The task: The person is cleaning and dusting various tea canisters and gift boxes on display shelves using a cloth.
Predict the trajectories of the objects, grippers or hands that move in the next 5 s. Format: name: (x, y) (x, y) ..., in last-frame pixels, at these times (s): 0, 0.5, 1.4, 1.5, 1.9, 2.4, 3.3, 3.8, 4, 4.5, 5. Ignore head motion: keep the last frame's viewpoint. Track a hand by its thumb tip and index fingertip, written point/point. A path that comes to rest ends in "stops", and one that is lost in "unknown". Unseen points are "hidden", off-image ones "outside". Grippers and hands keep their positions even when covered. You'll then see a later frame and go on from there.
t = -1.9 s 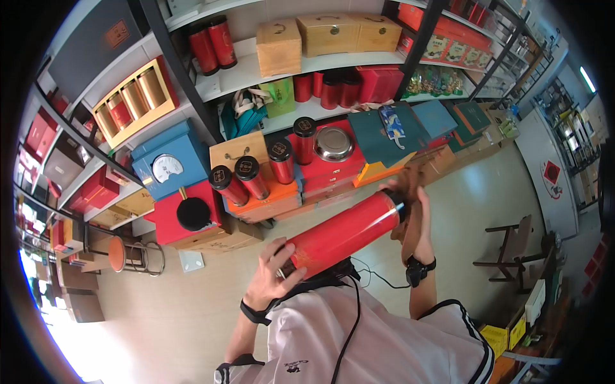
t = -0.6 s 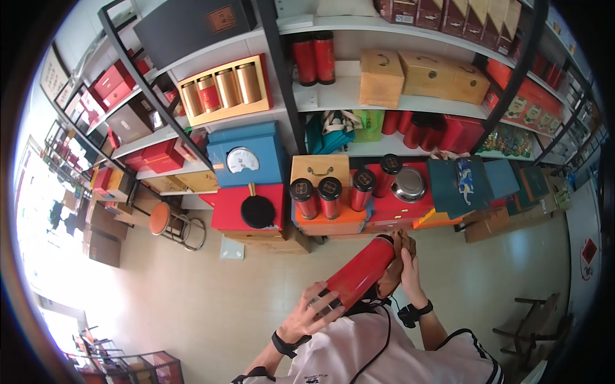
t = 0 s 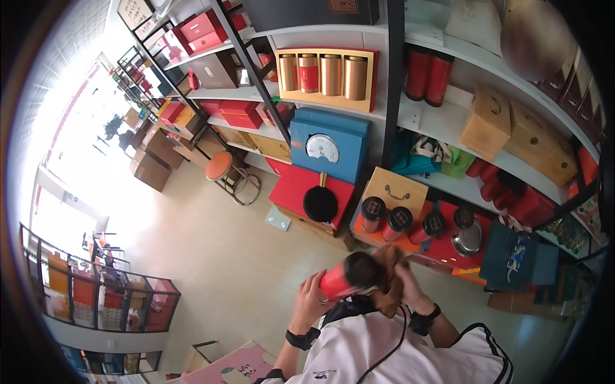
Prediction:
red tea canister with black lid: (348, 276) (271, 189) (285, 179) stops
red tea canister with black lid: (438, 80) (438, 80) (438, 80) (438, 80) (438, 80) (440, 83) (471, 249) (335, 300) (350, 307) (338, 298) (370, 312)
brown cloth: (388, 278) (375, 251) (491, 149) (488, 142) (455, 91) (454, 91) (501, 262) (373, 323) (395, 333) (382, 318) (369, 342)
left hand: (335, 294)/(326, 270) (289, 201)/(278, 191) (286, 212)/(275, 202) (282, 220)/(272, 213) (286, 300)/(278, 299) (293, 326)/(288, 326) (345, 263)/(333, 227) (342, 303)/(346, 275) (345, 316)/(351, 285) (338, 316)/(355, 303) (341, 325)/(361, 337)
right hand: (397, 262)/(380, 254) (375, 244)/(375, 236) (472, 104)/(482, 113) (467, 96)/(478, 103) (437, 62)/(447, 60) (444, 61)/(454, 62) (516, 227)/(507, 208) (391, 323)/(389, 307) (410, 336)/(409, 317) (391, 312)/(398, 297) (375, 331)/(378, 311)

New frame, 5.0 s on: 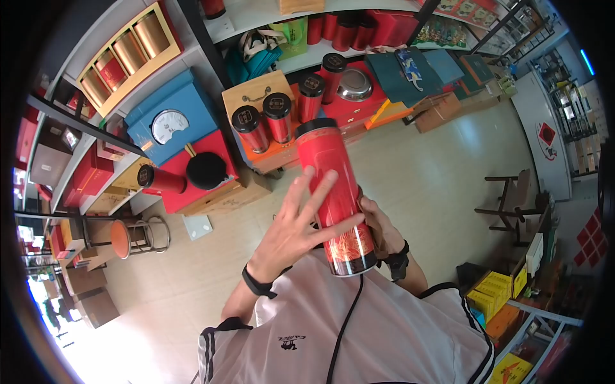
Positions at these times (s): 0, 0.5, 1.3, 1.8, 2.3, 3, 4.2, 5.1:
red tea canister with black lid: (334, 195) (341, 161) (367, 180) (355, 155) (368, 186) (334, 199) (285, 231) (195, 131)
brown cloth: (366, 216) (350, 216) (363, 155) (326, 215) (428, 146) (407, 151) (334, 202) (356, 198)
left hand: (323, 228)/(354, 213) (344, 238)/(310, 177) (316, 231)/(297, 179) (316, 204)/(303, 169) (321, 227)/(314, 191) (306, 241)/(279, 210) (259, 252)/(249, 215) (210, 136)/(190, 131)
right hand: (359, 198)/(339, 184) (328, 212)/(340, 169) (435, 160)/(383, 124) (327, 188)/(325, 169) (431, 180)/(396, 134) (414, 156)/(382, 133) (333, 233)/(318, 189) (370, 180)/(362, 175)

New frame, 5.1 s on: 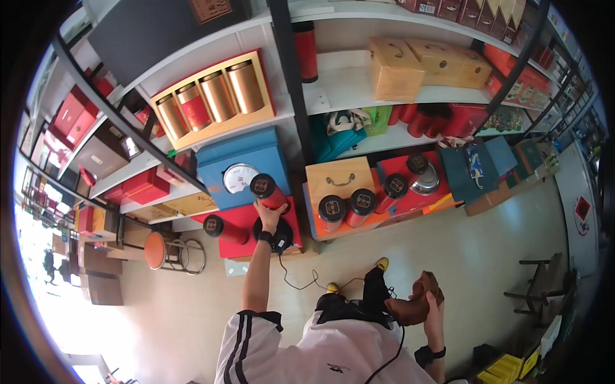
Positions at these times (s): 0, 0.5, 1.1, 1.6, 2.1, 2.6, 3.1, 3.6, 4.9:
red tea canister with black lid: (306, 53) (306, 53) (306, 53) (306, 53) (310, 62) (310, 62) (342, 63) (353, 168) (404, 349)
brown cloth: (415, 300) (431, 278) (439, 232) (468, 221) (474, 227) (472, 223) (470, 233) (489, 224) (427, 345)
left hand: (284, 203)/(264, 192) (289, 204)/(265, 192) (351, 195)/(345, 181) (339, 63)/(308, 57) (320, 36)/(300, 22) (322, 47)/(296, 33) (362, 70)/(338, 47) (385, 195)/(337, 157) (411, 374)/(399, 347)
right hand: (431, 288)/(424, 281) (442, 268)/(435, 268) (441, 221)/(438, 230) (469, 209)/(467, 218) (482, 215)/(475, 210) (478, 212)/(471, 208) (474, 224)/(467, 226) (500, 218)/(486, 210) (436, 326)/(414, 319)

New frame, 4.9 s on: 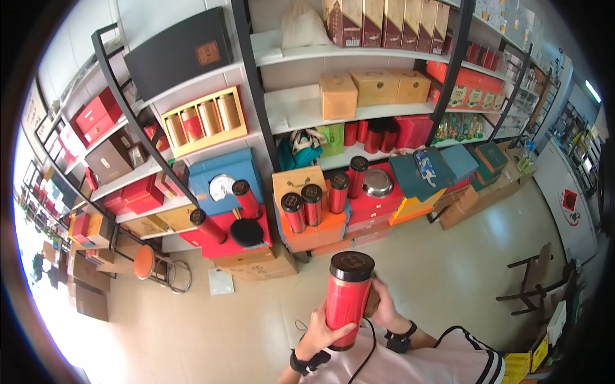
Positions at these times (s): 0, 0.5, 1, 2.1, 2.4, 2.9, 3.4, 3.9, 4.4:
red tea canister with black lid: (347, 299) (293, 284) (325, 308) (251, 284) (248, 267) (187, 245) (196, 240) stops
brown cloth: (372, 298) (315, 327) (316, 294) (277, 254) (278, 253) (280, 252) (268, 255) (300, 262) (399, 249)
left hand: (356, 323)/(340, 294) (303, 300)/(310, 288) (339, 322)/(312, 294) (295, 279)/(264, 266) (267, 264)/(249, 256) (207, 247)/(197, 246) (214, 247)/(203, 243) (232, 272)/(224, 268) (372, 203)/(355, 184)
right hand: (374, 273)/(353, 270) (320, 332)/(307, 316) (324, 300)/(312, 282) (293, 258)/(278, 262) (284, 242)/(272, 253) (286, 238)/(281, 241) (277, 240)/(273, 244) (302, 252)/(299, 251) (397, 237)/(394, 231)

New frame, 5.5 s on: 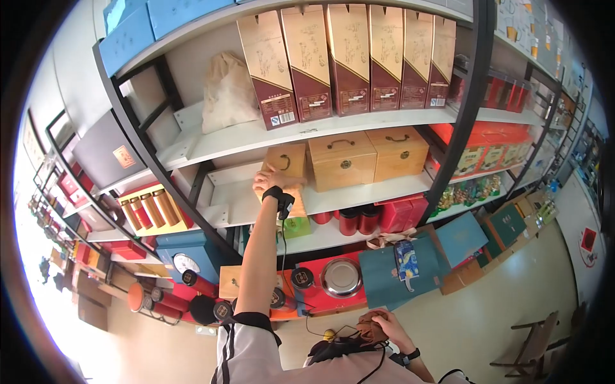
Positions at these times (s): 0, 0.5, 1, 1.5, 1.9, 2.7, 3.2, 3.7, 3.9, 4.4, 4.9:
brown cloth: (372, 328) (394, 313) (396, 319) outside outside outside (346, 354) (340, 363) (338, 367) (333, 376) (352, 368)
wooden box with metal handle: (285, 179) (284, 191) (273, 287) (309, 381) outside outside outside outside (304, 371) (268, 365) (293, 383)
left hand: (302, 182)/(267, 165) (274, 179)/(257, 179) (226, 323)/(254, 306) outside outside outside outside outside outside outside/(281, 383) outside
right hand: (374, 315)/(369, 312) (391, 302)/(386, 301) (406, 314)/(395, 302) outside outside outside (352, 359)/(344, 350) (337, 361)/(324, 360) (334, 370)/(324, 370) (326, 378)/(314, 372) (362, 364)/(349, 352)

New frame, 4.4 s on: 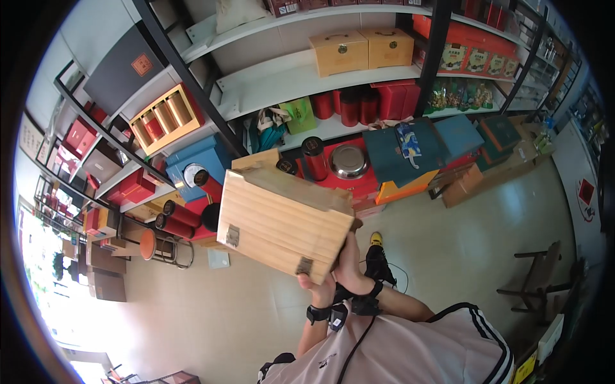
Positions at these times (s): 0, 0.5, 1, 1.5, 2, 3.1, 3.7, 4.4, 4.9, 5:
brown cloth: (355, 226) (374, 206) (322, 214) (349, 207) (378, 198) (321, 106) (310, 99) (302, 107) (306, 101) (312, 102)
wooden box with metal handle: (285, 221) (312, 260) (325, 290) (315, 252) (276, 142) (293, 66) (284, 68) stops
left hand: (296, 278)/(300, 244) (262, 303)/(281, 275) (266, 305)/(291, 284) (278, 297)/(300, 276) (267, 226)/(221, 156) (283, 83)/(278, 42) (268, 81)/(271, 51) (276, 78)/(258, 59) (301, 58)/(276, 55) (297, 60)/(268, 60)
right hand: (348, 228)/(334, 224) (383, 195)/(368, 189) (337, 210)/(329, 216) (353, 233)/(342, 235) (381, 186)/(369, 171) (310, 76)/(298, 88) (301, 73)/(292, 88) (291, 86)/(288, 101) (304, 73)/(297, 87) (305, 76)/(306, 92)

